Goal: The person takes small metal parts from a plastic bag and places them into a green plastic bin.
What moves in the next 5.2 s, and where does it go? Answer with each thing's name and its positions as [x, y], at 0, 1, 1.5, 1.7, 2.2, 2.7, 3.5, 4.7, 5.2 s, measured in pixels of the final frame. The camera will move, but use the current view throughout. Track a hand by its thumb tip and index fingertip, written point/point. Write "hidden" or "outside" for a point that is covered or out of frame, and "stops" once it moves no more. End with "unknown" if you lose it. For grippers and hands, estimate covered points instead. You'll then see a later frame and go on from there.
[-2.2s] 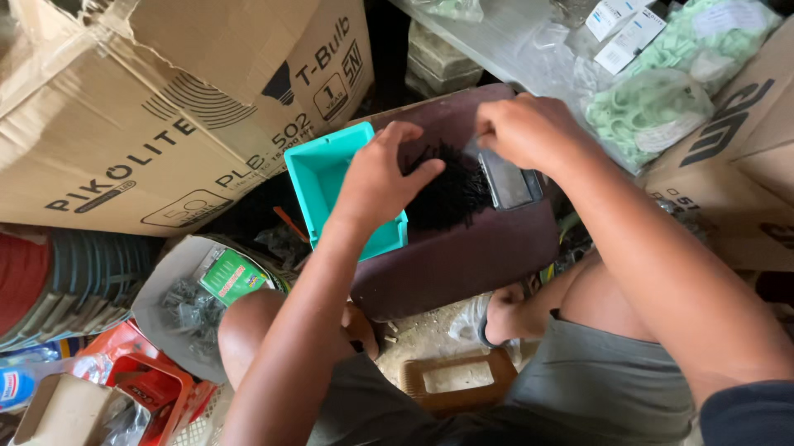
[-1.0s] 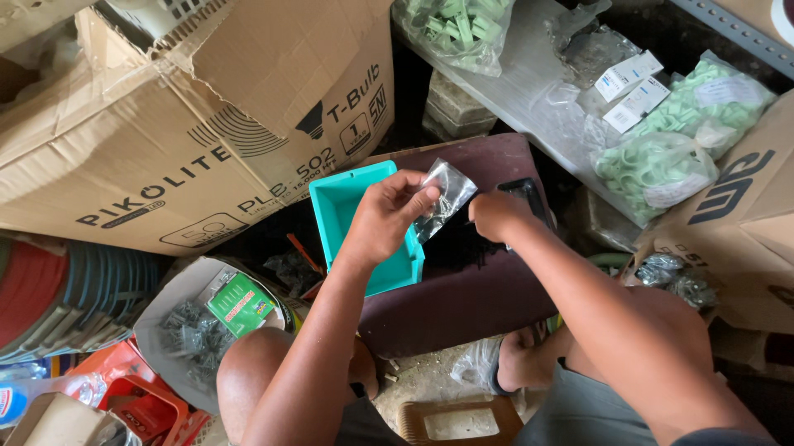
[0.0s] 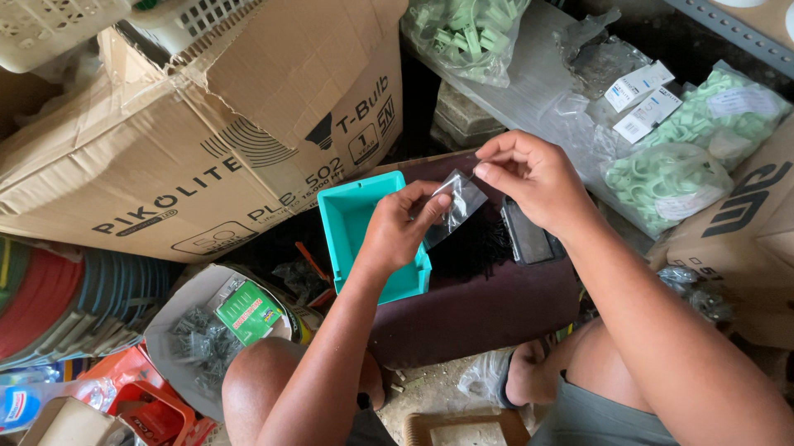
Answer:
small clear plastic bag: [454, 204] [452, 204] [451, 204] [446, 203] [445, 187] [448, 186] [432, 172] [430, 169] [436, 174]
left hand: [448, 199]/[450, 194] [452, 199]/[447, 193] [453, 199]/[448, 193] [452, 199]/[446, 192] [425, 180]/[433, 170] [422, 176]/[434, 169] [400, 168]/[408, 161] [396, 168]/[404, 163] [403, 170]/[411, 164]
right hand: [479, 169]/[480, 152] [477, 186]/[473, 175] [469, 184]/[462, 183] [463, 205]/[462, 197] [467, 180]/[465, 172] [461, 206]/[461, 196] [467, 220]/[467, 223] [467, 163]/[464, 153] [474, 162]/[472, 151]

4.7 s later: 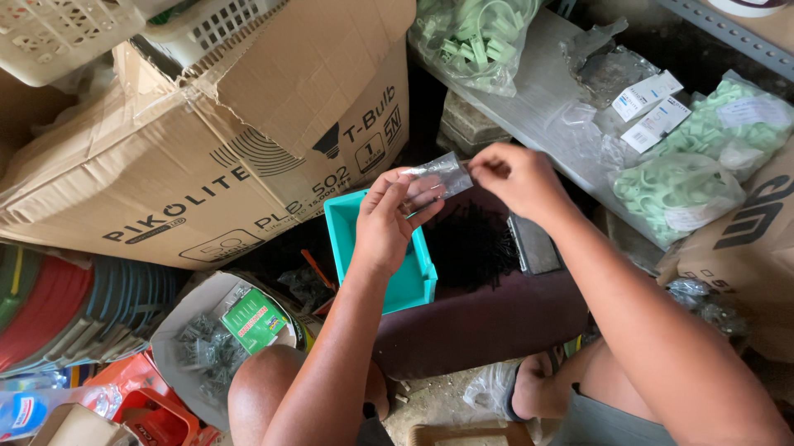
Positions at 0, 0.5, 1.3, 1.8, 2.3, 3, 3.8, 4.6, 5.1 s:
small clear plastic bag: [438, 180] [443, 184] [443, 193] [444, 191] [442, 194] [436, 184] [434, 182] [444, 196] [447, 190]
left hand: [404, 179]/[412, 173] [411, 181]/[419, 175] [421, 188]/[430, 182] [418, 184]/[427, 182] [419, 184]/[432, 178] [402, 178]/[412, 173] [401, 177]/[411, 172] [421, 189]/[433, 183] [419, 187]/[428, 181]
right hand: [475, 173]/[471, 163] [482, 173]/[480, 162] [449, 202]/[439, 189] [466, 205]/[462, 188] [464, 203]/[467, 202] [466, 253]/[469, 257] [468, 190]/[470, 182] [451, 207]/[442, 187] [472, 196]/[466, 184]

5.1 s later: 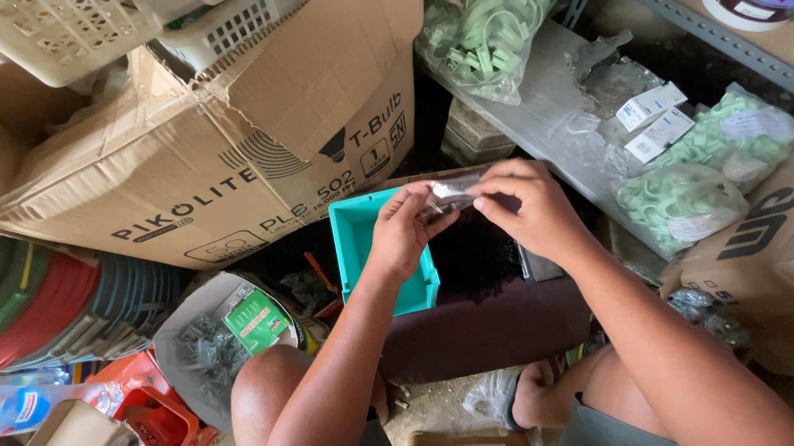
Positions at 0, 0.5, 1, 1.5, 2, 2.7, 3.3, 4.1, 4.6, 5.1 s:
small clear plastic bag: [450, 196] [453, 202] [440, 188] [437, 187] [440, 188] [436, 187] [443, 189] [444, 194] [451, 199] [451, 196]
left hand: [423, 192]/[432, 186] [430, 195]/[440, 188] [409, 185]/[420, 180] [406, 184]/[416, 178] [408, 184]/[421, 176] [403, 182]/[415, 176] [410, 184]/[423, 178] [417, 188]/[431, 181] [424, 193]/[439, 184] [424, 189]/[441, 182]
right hand: [475, 202]/[470, 190] [461, 222]/[456, 204] [479, 187]/[477, 184] [465, 239]/[466, 227] [468, 245]/[464, 238] [459, 212]/[457, 192] [487, 176]/[487, 142] [469, 182]/[461, 176] [453, 213]/[442, 200] [462, 210]/[460, 200]

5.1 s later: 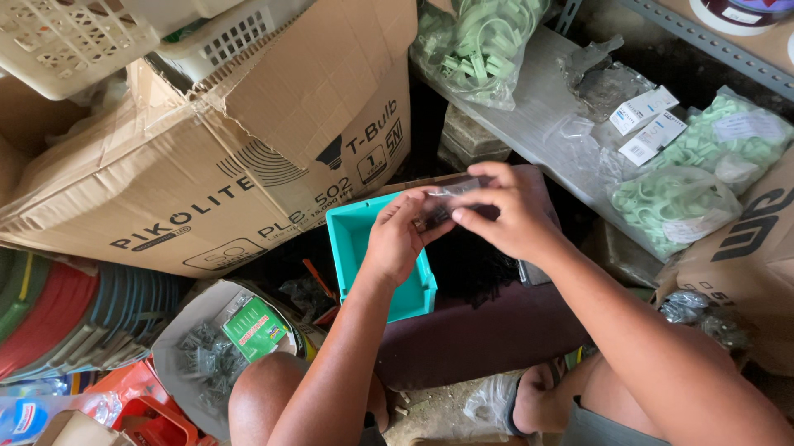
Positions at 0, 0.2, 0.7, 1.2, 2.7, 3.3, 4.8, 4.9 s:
left hand: [420, 195]/[437, 187] [418, 196]/[435, 188] [403, 189]/[418, 180] [406, 189]/[417, 183] [402, 187]/[417, 180] [409, 190]/[422, 183] stops
right hand: [458, 214]/[456, 204] [458, 213]/[459, 206] [479, 223]/[480, 225] [481, 245]/[480, 255] [480, 180]/[477, 164] [489, 176]/[489, 164] [454, 217]/[452, 205] [463, 203]/[463, 196]

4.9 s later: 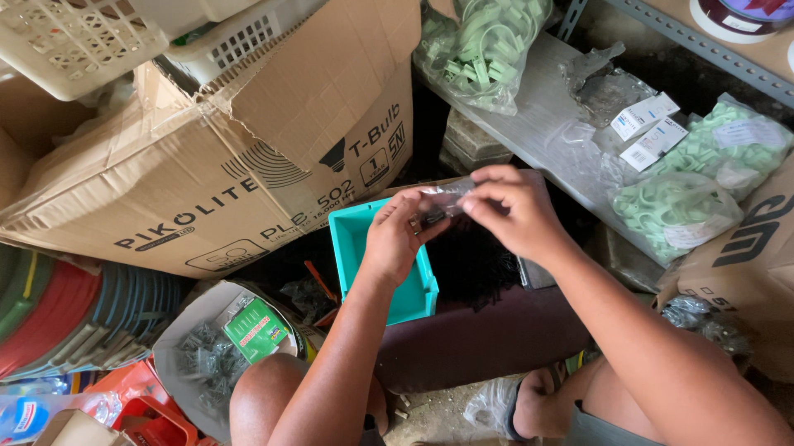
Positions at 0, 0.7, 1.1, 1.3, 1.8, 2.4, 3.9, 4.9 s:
left hand: [414, 196]/[430, 188] [406, 190]/[417, 185] [407, 190]/[416, 187] [405, 190]/[413, 188] [410, 191]/[420, 187] [416, 196]/[429, 191] [405, 191]/[419, 184] [402, 190]/[417, 182]
right hand: [465, 206]/[466, 198] [466, 262]/[465, 262] [470, 257]/[461, 256] [468, 244]/[465, 241] [500, 174]/[500, 159] [454, 204]/[448, 187] [458, 264]/[458, 265] [455, 266]/[451, 266]

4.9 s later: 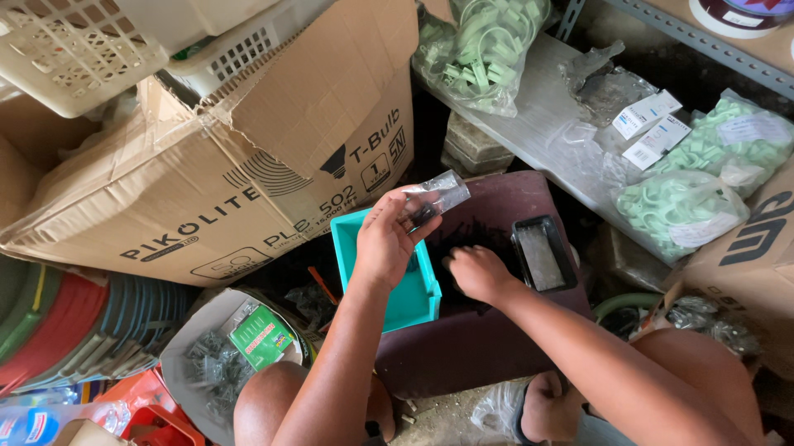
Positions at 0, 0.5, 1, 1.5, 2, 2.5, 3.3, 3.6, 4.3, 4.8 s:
right hand: [458, 271]/[454, 270] [468, 228]/[459, 223] [493, 185]/[493, 167] [474, 193]/[476, 184] [444, 223]/[435, 205] [468, 210]/[466, 201] [468, 312]/[471, 318] [470, 307]/[471, 315] [474, 300]/[470, 309] [492, 257]/[488, 257]

